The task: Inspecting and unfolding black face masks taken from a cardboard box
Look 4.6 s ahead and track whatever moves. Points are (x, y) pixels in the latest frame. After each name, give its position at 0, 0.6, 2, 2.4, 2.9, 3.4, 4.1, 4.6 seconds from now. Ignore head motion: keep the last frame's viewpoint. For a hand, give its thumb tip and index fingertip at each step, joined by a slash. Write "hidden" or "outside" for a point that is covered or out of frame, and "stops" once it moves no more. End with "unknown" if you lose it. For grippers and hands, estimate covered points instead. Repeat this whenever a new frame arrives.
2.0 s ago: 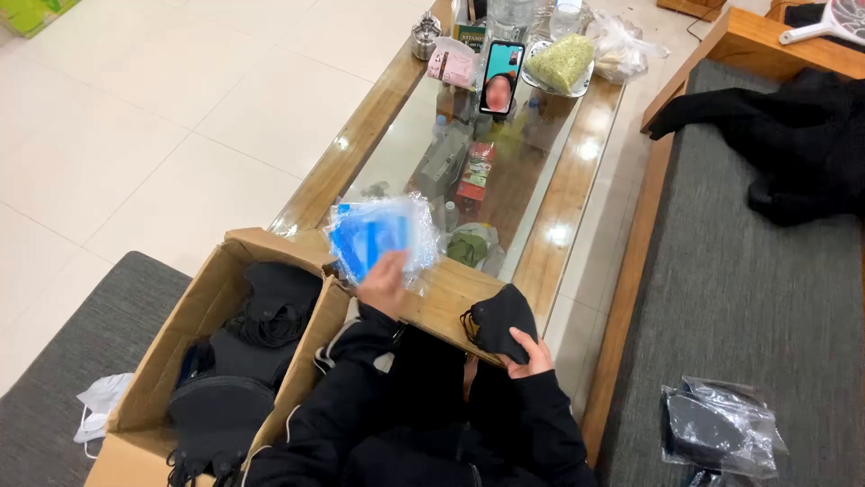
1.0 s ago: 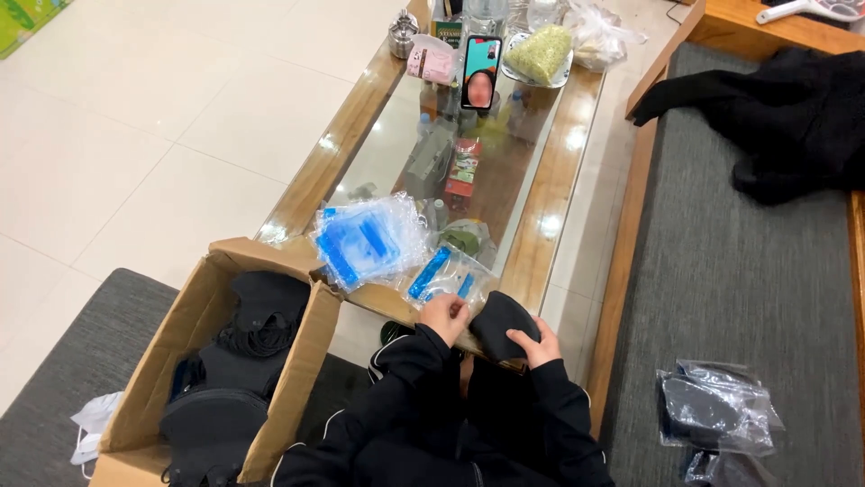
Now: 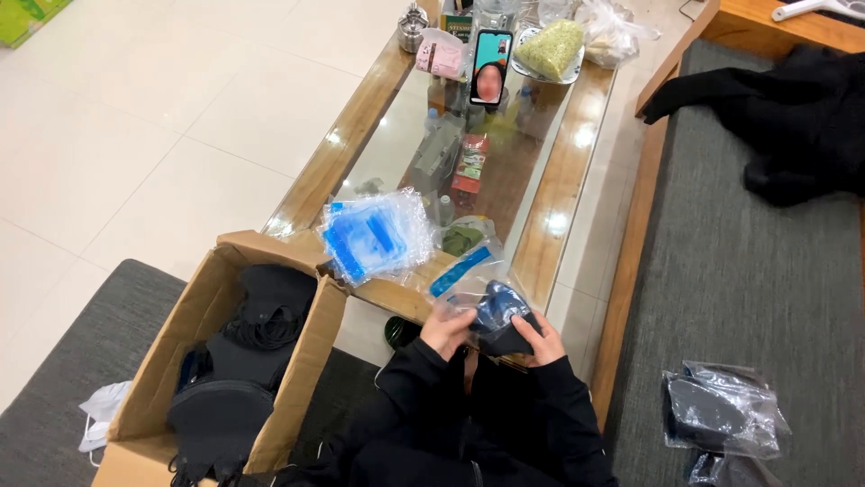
small stack of black face masks: (501, 319) (502, 322) (540, 313) (661, 405) (705, 475) (704, 474) hidden hidden
clear plastic bag with blue strip: (480, 292) (503, 319) (539, 315) (660, 407) (705, 475) (707, 474) hidden hidden
thick stack of black face masks: (220, 421) (220, 421) (220, 421) (220, 421) (220, 421) (220, 421) (220, 421) (242, 385)
left hand: (484, 308)/(464, 291) (469, 309)/(461, 288) (461, 360)/(476, 351) (457, 358)/(471, 352) (454, 353)/(465, 349) (452, 376)/(462, 368) (272, 347)/(270, 328) (236, 380)/(193, 352)
right hand: (507, 316)/(517, 303) (510, 316)/(527, 299) (537, 331)/(546, 317) (666, 423)/(685, 430) outside (621, 372)/(655, 360) (480, 348)/(493, 303) (474, 342)/(480, 297)

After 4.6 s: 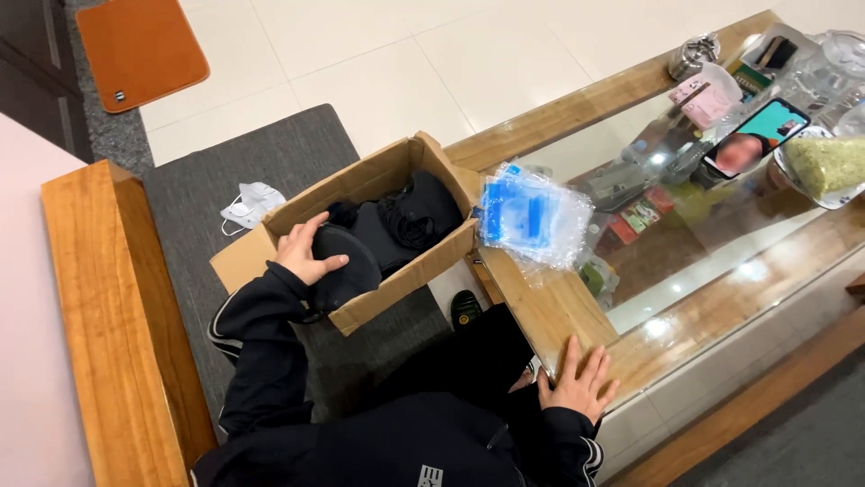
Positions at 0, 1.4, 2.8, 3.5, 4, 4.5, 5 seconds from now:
thick stack of black face masks: (343, 264) (404, 235) (598, 368) (593, 345) (565, 339) (551, 343) (515, 337)
black face mask: hidden hidden hidden hidden hidden (576, 349) (603, 348)
left hand: (344, 257)/(327, 214) (406, 234)/(387, 221) (586, 380)/(624, 363) (587, 373)/(590, 364) (568, 361)/(570, 353) (555, 363)/(556, 351) (519, 353)/(527, 341)
right hand: (539, 372)/(575, 338) (539, 372)/(576, 335) (604, 388)/(613, 368) (598, 372)/(629, 358) (574, 372)/(613, 357) (568, 376)/(572, 372) (607, 368)/(610, 379)

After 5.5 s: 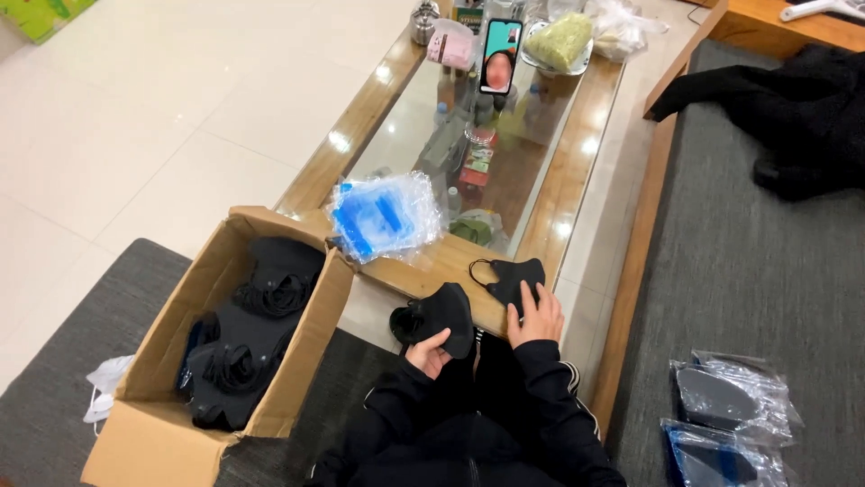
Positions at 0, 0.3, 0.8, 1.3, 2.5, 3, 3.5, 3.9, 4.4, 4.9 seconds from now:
black face mask: hidden hidden hidden hidden (465, 308) (520, 286) stops
left hand: (450, 328)/(447, 316) (449, 332)/(446, 319) (450, 327)/(437, 311) (454, 329)/(440, 315) (450, 333)/(442, 317) (449, 333)/(448, 319) (452, 334)/(446, 316) (451, 330)/(438, 314) (457, 336)/(441, 315) (473, 354)/(459, 328)
right hand: (511, 305)/(523, 281) (511, 306)/(518, 286) (510, 307)/(517, 287) (484, 318)/(488, 295) (497, 318)/(505, 308) (537, 302)/(542, 302) (520, 308)/(528, 296) (518, 309)/(529, 295) (462, 336)/(481, 304) (471, 321)/(476, 296)

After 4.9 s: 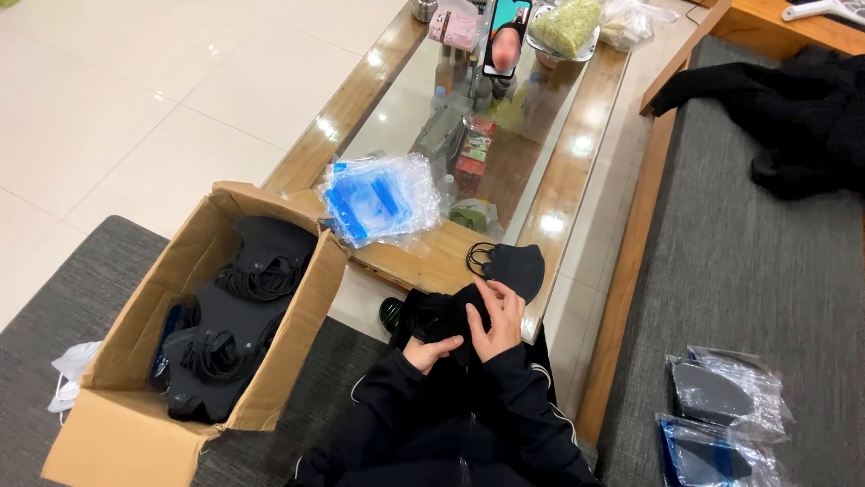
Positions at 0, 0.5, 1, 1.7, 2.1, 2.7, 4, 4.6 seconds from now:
thick stack of black face masks: (438, 317) (440, 302) (442, 294) (436, 304) (438, 306) (440, 309) (437, 298) (442, 295)
black face mask: (457, 308) (437, 305) (434, 314) (517, 269) stops
left hand: (468, 339)/(453, 313) (454, 324)/(439, 306) (448, 322)/(440, 306) (447, 320)/(443, 307) (449, 322)/(439, 304) (453, 320)/(437, 302) (459, 323)/(432, 305) (456, 327)/(433, 306)
right hand: (468, 304)/(475, 278) (460, 322)/(463, 312) (476, 314)/(475, 308) (526, 296)/(549, 291) (520, 293)/(528, 281) (486, 304)/(494, 286) (457, 327)/(459, 317) (464, 320)/(458, 314)

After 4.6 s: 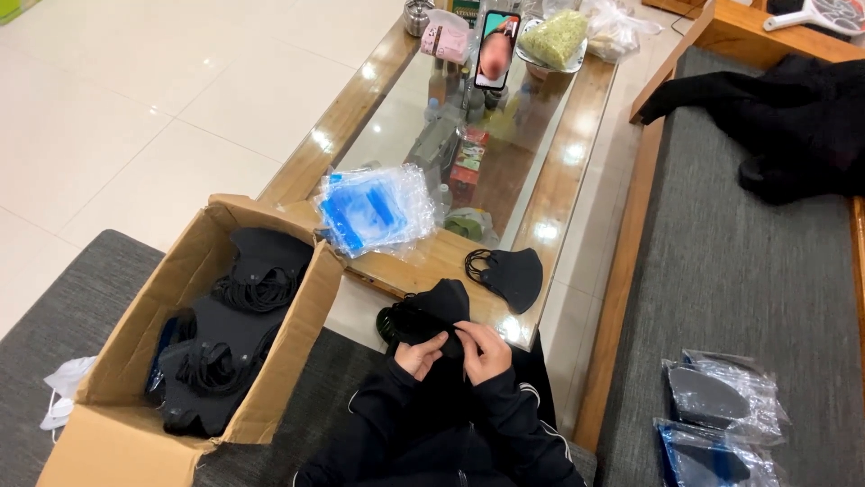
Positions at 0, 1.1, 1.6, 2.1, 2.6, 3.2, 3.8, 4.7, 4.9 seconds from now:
thick stack of black face masks: (438, 303) (433, 317) (434, 316) (437, 321) (437, 323) (432, 329) (436, 309) (435, 322) (435, 318)
black face mask: (420, 325) (513, 276) (513, 274) (512, 276) (512, 276) (512, 276) (512, 276) hidden hidden
black face mask: hidden hidden hidden hidden hidden (443, 324) (431, 315) (483, 278) (510, 269)
left hand: (453, 335)/(429, 313) (447, 335)/(432, 315) (449, 336)/(430, 314) (452, 336)/(431, 313) (450, 340)/(435, 320) (455, 344)/(453, 322) (444, 333)/(444, 317) (443, 335)/(432, 320) (442, 336)/(440, 323)
right hand: (460, 327)/(455, 321) (525, 296)/(543, 283) (519, 296)/(528, 279) (458, 327)/(472, 297) (459, 323)/(472, 294) (465, 313)/(465, 307) (455, 335)/(459, 323) (494, 303)/(503, 301) (515, 292)/(523, 296)

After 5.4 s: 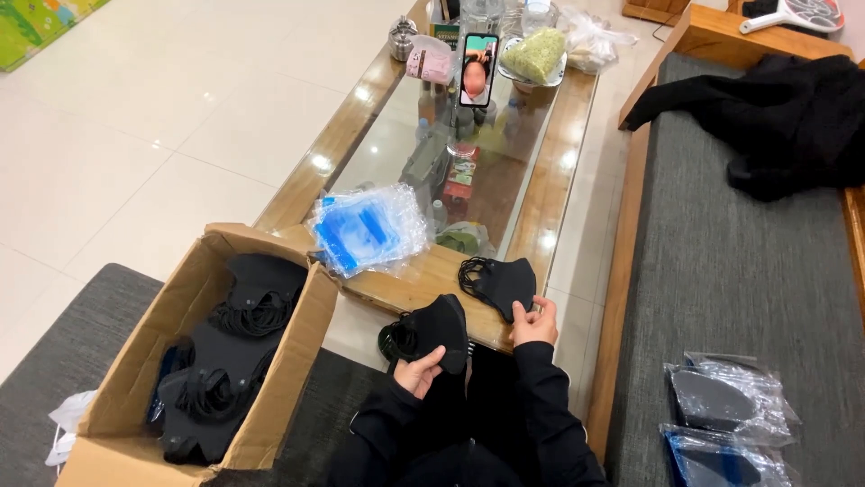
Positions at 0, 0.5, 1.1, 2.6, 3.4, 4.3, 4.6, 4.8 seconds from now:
black face mask: hidden hidden hidden (417, 329) (437, 339) (507, 287) stops
left hand: (441, 348)/(444, 339) (438, 349)/(435, 330) (446, 351)/(442, 331) (435, 341)/(432, 323) stops
right hand: (518, 303)/(532, 301) (515, 309)/(526, 295) (457, 341)/(469, 310) (444, 355)/(447, 339) (469, 333)/(469, 325) (512, 311)/(527, 293) (510, 311)/(518, 296) (510, 312)/(518, 295)

